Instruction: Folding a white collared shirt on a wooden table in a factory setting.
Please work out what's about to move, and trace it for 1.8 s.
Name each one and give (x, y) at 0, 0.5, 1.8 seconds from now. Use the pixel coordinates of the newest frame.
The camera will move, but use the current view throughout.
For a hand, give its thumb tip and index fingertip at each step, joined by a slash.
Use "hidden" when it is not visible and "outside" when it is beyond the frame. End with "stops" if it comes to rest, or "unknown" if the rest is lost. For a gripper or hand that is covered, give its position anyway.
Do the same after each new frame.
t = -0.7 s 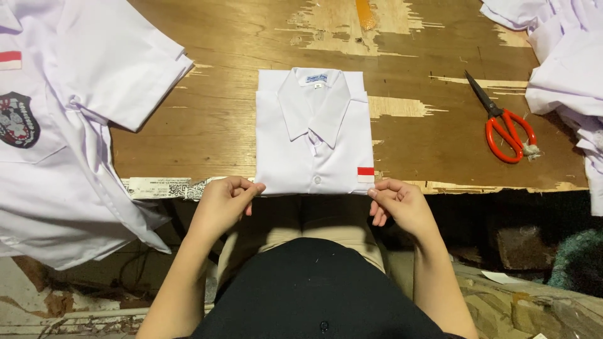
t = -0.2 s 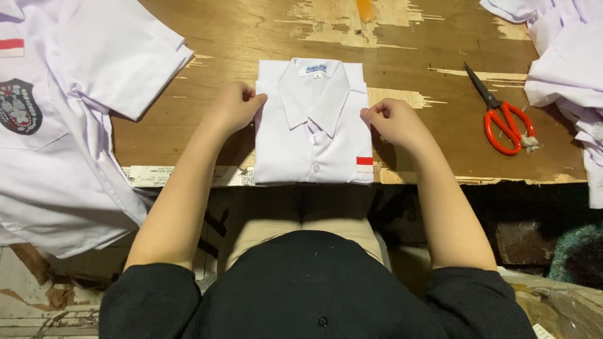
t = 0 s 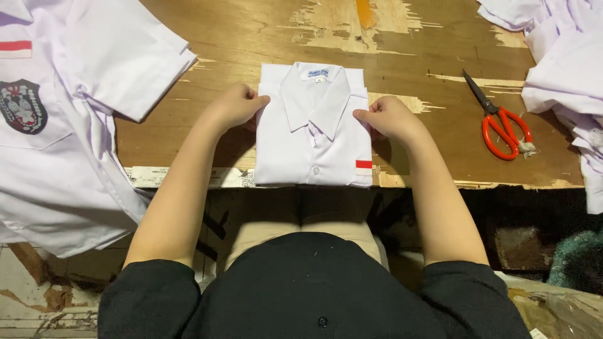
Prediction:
folded white collared shirt: (314, 126) (314, 125) outside
left hand: (268, 101)/(265, 112) (265, 102)/(262, 103) outside
right hand: (360, 116)/(369, 123) (356, 123)/(377, 95) outside

